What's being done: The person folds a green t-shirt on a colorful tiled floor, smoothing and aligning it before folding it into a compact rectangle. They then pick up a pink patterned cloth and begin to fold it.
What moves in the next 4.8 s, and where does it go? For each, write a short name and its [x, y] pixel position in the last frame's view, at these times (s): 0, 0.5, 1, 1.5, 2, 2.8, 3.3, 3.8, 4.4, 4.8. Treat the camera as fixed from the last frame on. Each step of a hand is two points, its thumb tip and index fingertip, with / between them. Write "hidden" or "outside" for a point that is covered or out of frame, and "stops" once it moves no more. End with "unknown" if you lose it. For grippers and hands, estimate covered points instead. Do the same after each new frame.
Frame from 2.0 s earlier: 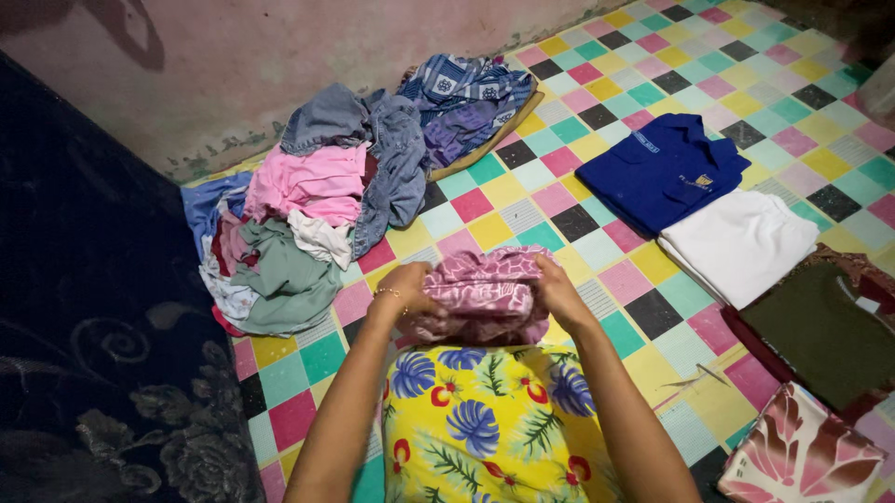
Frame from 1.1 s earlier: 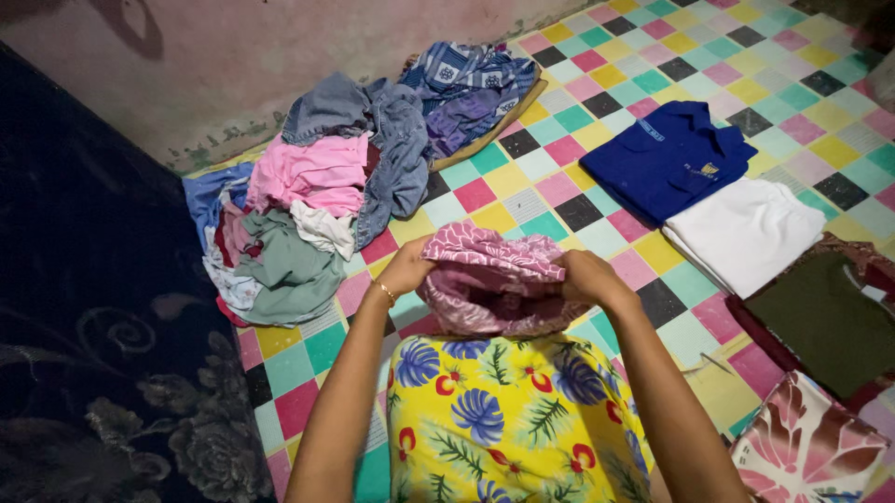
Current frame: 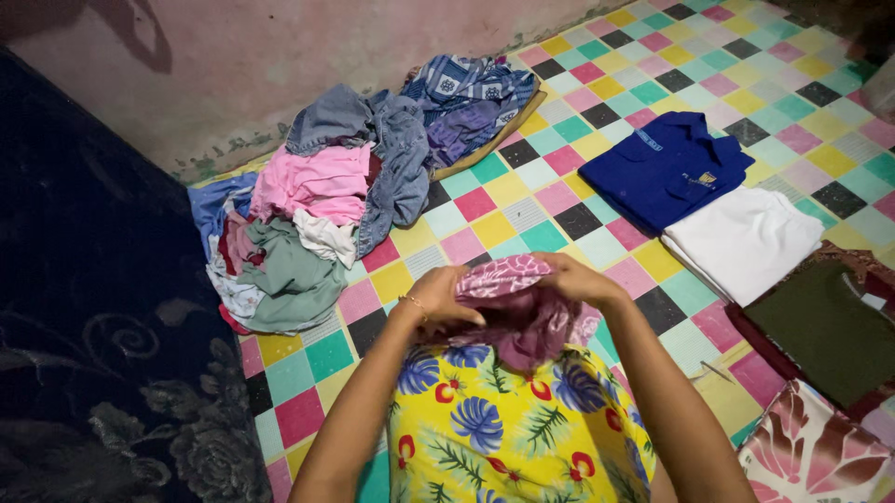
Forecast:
pink patterned cloth: [509, 307] [505, 306] [498, 307] [496, 309] [490, 306] [497, 301] [482, 295] [467, 292] [480, 297] [483, 306]
left hand: [470, 312]/[472, 280] [475, 308]/[473, 286] [470, 293]/[474, 281] [467, 288]/[472, 282] [472, 288]/[479, 277] [466, 319]/[469, 294] [460, 277]/[465, 267] [455, 276]/[452, 263] [493, 299]/[493, 282] [470, 274]/[468, 279]
right hand: [531, 284]/[516, 262] [534, 279]/[522, 252] [530, 288]/[514, 271] [530, 298]/[519, 282] [515, 313]/[507, 290] [521, 293]/[504, 277] [525, 263]/[532, 244] [508, 278]/[505, 280] [523, 247]/[522, 251] [514, 262]/[521, 260]

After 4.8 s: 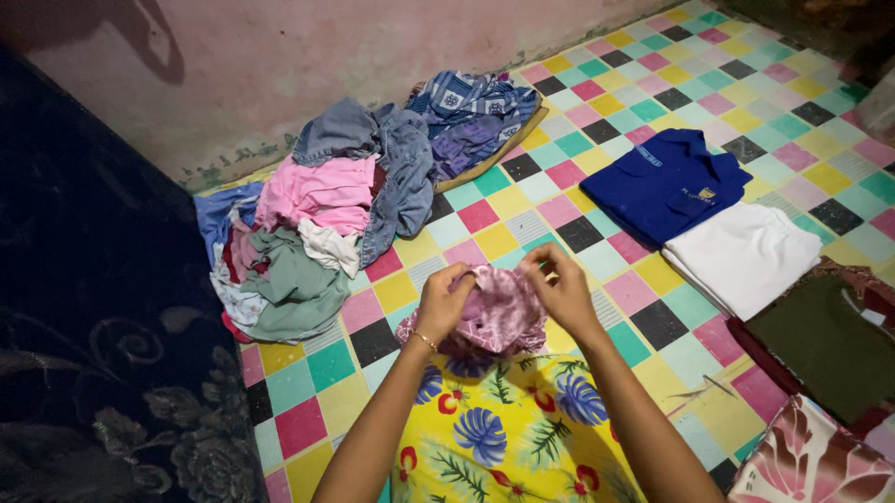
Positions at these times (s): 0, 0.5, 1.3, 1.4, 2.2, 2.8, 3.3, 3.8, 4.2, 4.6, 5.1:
pink patterned cloth: [487, 310] [484, 306] [471, 304] [464, 306] [492, 302] [475, 292] [493, 306] [486, 298] [482, 296] [480, 291] [491, 288]
left hand: [474, 279]/[472, 284] [458, 274]/[449, 274] [446, 286]/[444, 265] [437, 284]/[437, 265] [491, 280]/[478, 236] [432, 241]/[433, 238] [503, 288]/[506, 268] [487, 268]/[495, 256] [458, 267]/[465, 263] [427, 258]/[440, 252] [440, 262]/[449, 250]
right hand: [518, 267]/[525, 265] [529, 293]/[533, 281] [506, 288]/[501, 282] [495, 309]/[491, 297] [519, 247]/[516, 240] [525, 272]/[533, 265] [494, 260]/[499, 250] [513, 296]/[515, 295] [529, 269]/[519, 264] [558, 243]/[560, 251] [562, 248]/[548, 259]

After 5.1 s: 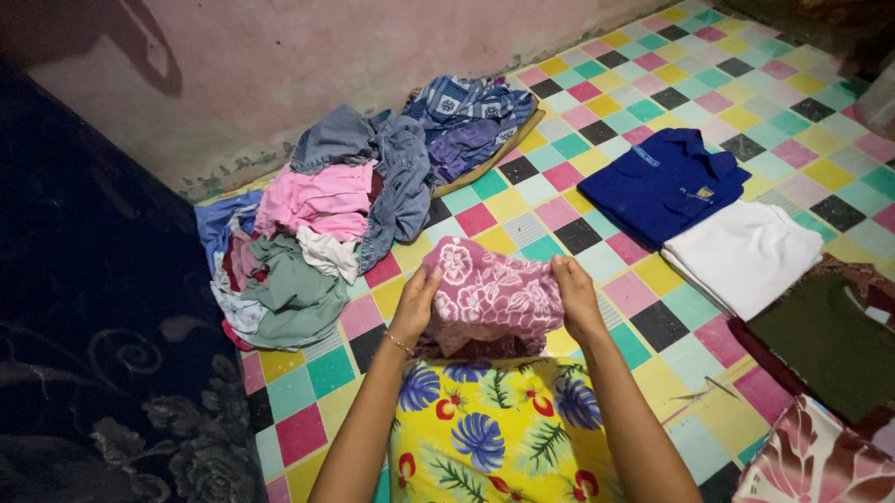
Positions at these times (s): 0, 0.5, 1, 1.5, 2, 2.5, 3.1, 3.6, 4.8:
pink patterned cloth: [489, 296] [478, 298] [486, 301] [492, 305] [482, 319] [503, 314] [533, 288] [526, 288] [537, 300]
left hand: [438, 272]/[447, 260] [408, 264]/[415, 252] [440, 287]/[426, 269] [433, 281]/[429, 257] [485, 293]/[489, 258] [469, 304]/[473, 287] [449, 289]/[448, 284] [439, 275]/[447, 266] [505, 291]/[503, 286]
right hand: [558, 255]/[545, 267] [561, 260]/[557, 254] [576, 253]/[566, 256] [583, 255]/[582, 247] [512, 279]/[512, 274] [535, 274]/[525, 272] [631, 215]/[621, 214] [636, 217]/[629, 219] [594, 232]/[590, 227]

